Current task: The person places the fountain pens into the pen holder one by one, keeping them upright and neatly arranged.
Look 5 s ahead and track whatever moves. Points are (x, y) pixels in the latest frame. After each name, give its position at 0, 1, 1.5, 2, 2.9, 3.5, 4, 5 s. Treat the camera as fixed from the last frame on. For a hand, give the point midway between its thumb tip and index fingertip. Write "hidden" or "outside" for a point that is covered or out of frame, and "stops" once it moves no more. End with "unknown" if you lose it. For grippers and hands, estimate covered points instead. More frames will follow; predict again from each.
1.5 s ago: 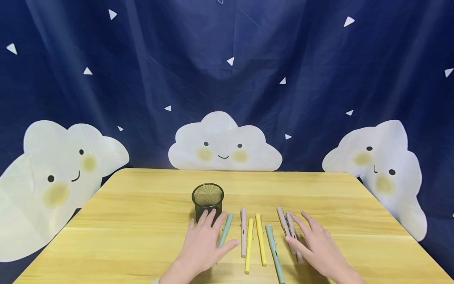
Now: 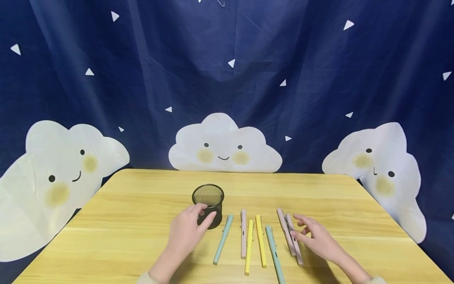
left hand: (210, 212) (200, 197) stops

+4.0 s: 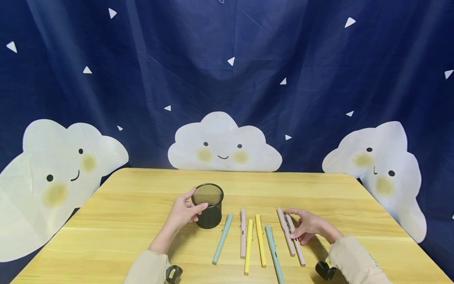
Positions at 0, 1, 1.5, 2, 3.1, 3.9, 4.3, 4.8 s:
pale pink fountain pen: (296, 240) (297, 233) (293, 229) (287, 223) (268, 202) (251, 196) (244, 189) (239, 185)
right hand: (287, 225) (290, 218) (286, 215) (280, 209) (269, 187) (257, 181) (252, 177) (248, 174)

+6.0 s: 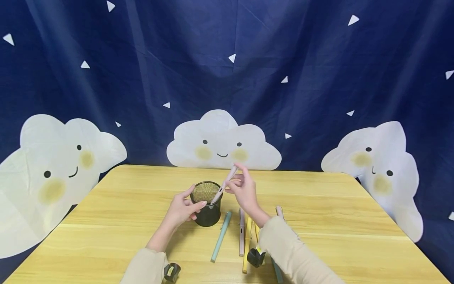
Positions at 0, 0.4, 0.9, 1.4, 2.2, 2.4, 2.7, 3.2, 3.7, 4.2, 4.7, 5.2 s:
pale pink fountain pen: (224, 185) (219, 192) (216, 198) (215, 201) (213, 201) (208, 199) stops
right hand: (228, 173) (222, 177) (219, 181) (217, 181) (219, 181) (221, 180) (225, 182) (234, 187) (245, 190) (260, 192) (270, 196) (278, 203)

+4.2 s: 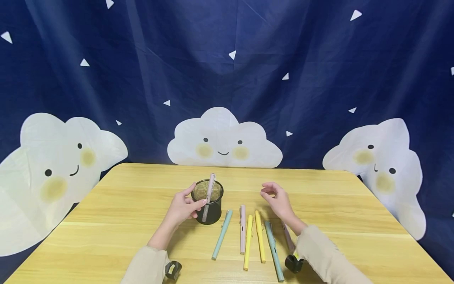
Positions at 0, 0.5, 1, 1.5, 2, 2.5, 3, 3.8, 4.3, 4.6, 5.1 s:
pale pink fountain pen: (287, 232) (287, 232) (287, 232) (287, 232) (287, 232) (287, 232) (286, 228) (286, 227) (287, 227) (286, 225) (285, 220)
right hand: (260, 190) (270, 194) (279, 201) (284, 206) (282, 209) (279, 212) (280, 214) (280, 215) (282, 213) (282, 211) (281, 206)

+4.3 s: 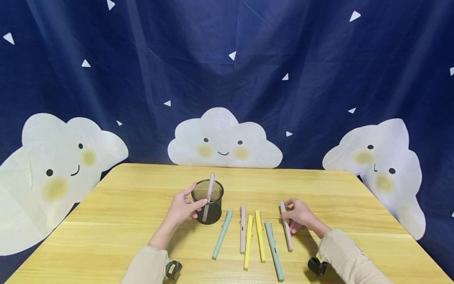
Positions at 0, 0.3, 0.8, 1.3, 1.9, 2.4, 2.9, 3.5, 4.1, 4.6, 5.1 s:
pale pink fountain pen: (287, 226) (286, 225) (285, 220) (281, 213) (277, 210) (271, 207) (263, 206) (251, 201) (246, 194) (240, 189) (236, 185)
right hand: (282, 213) (282, 211) (281, 206) (278, 198) (273, 195) (266, 191) (258, 189) (250, 186) (250, 178) (247, 175) (244, 172)

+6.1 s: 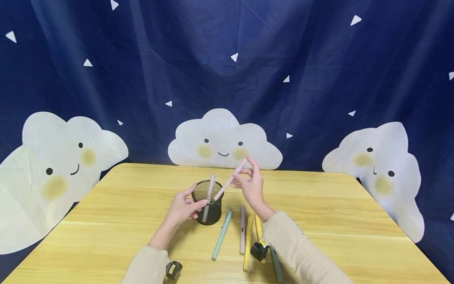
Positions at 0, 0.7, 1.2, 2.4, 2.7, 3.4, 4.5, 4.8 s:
pale pink fountain pen: (231, 180) (225, 184) (221, 189) (218, 194) (217, 196) (215, 199) (211, 198) (211, 198)
right hand: (238, 165) (231, 171) (225, 174) (222, 176) (221, 177) (221, 179) (230, 183) (237, 184)

